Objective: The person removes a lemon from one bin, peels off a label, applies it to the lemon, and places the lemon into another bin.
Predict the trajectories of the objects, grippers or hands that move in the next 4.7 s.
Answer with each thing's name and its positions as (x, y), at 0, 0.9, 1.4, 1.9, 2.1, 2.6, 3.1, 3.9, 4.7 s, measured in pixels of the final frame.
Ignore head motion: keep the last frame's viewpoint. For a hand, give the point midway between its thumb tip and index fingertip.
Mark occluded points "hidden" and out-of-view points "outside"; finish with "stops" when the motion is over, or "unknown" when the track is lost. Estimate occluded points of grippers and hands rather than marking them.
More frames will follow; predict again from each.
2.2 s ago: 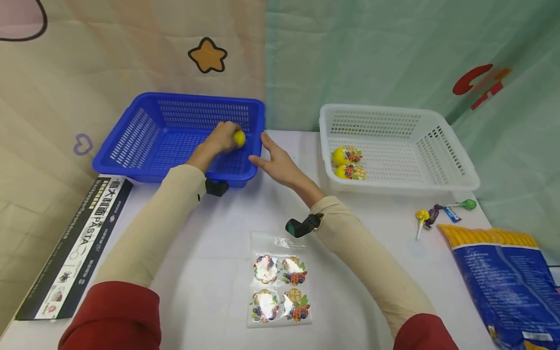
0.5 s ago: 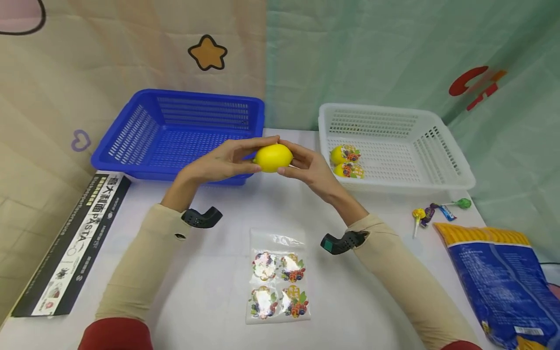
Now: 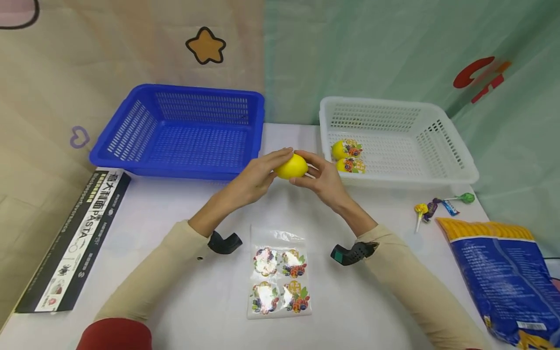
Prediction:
yellow lemon: (291, 166) (286, 182) stops
sheet of fruit labels: (280, 272) (280, 272) (280, 272) (284, 270) (287, 250) (295, 221) (299, 216) (300, 219) (289, 248)
colorful fruit label: (266, 262) (266, 262) (266, 262) (270, 257) (274, 238) (279, 215) (283, 209) (290, 197) (279, 189)
left hand: (283, 163) (280, 181) (281, 183) (284, 185) (288, 194) (289, 192) (284, 189) (285, 194) (274, 183)
right hand: (291, 165) (285, 181) (292, 227) (293, 241) (298, 226) (303, 215) (303, 219) (304, 219) (317, 214)

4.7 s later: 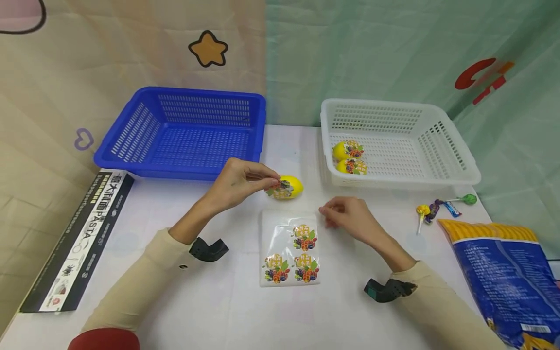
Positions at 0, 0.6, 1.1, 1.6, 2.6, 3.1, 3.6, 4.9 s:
yellow lemon: (290, 187) (289, 187) (288, 191) (293, 194) (294, 196) (298, 198) (298, 193) (293, 187)
colorful fruit label: (280, 190) (280, 192) (285, 194) (288, 197) (293, 199) (298, 199) (297, 193) (298, 187)
left hand: (276, 184) (278, 186) (283, 187) (289, 188) (295, 185) (297, 194) (297, 194) (299, 189)
right hand: (318, 215) (287, 185) (280, 193) (283, 196) (287, 197) (289, 199) (292, 195) (415, 143)

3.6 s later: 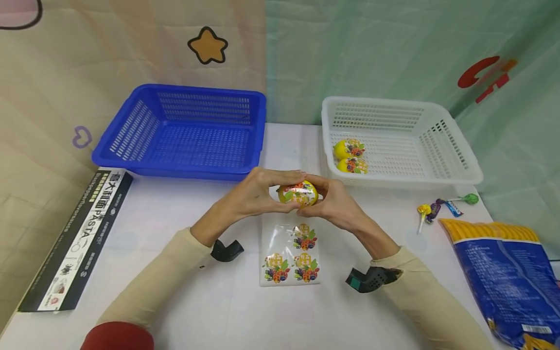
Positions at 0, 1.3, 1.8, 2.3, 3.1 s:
yellow lemon: (298, 193) (295, 187) (296, 185) (350, 154) (384, 159)
colorful fruit label: (297, 193) (298, 186) (298, 183) (352, 154) (388, 158)
left hand: (298, 194) (299, 188) (298, 186) (354, 156) (390, 158)
right hand: (293, 194) (417, 142) (480, 152) (472, 157) (473, 157)

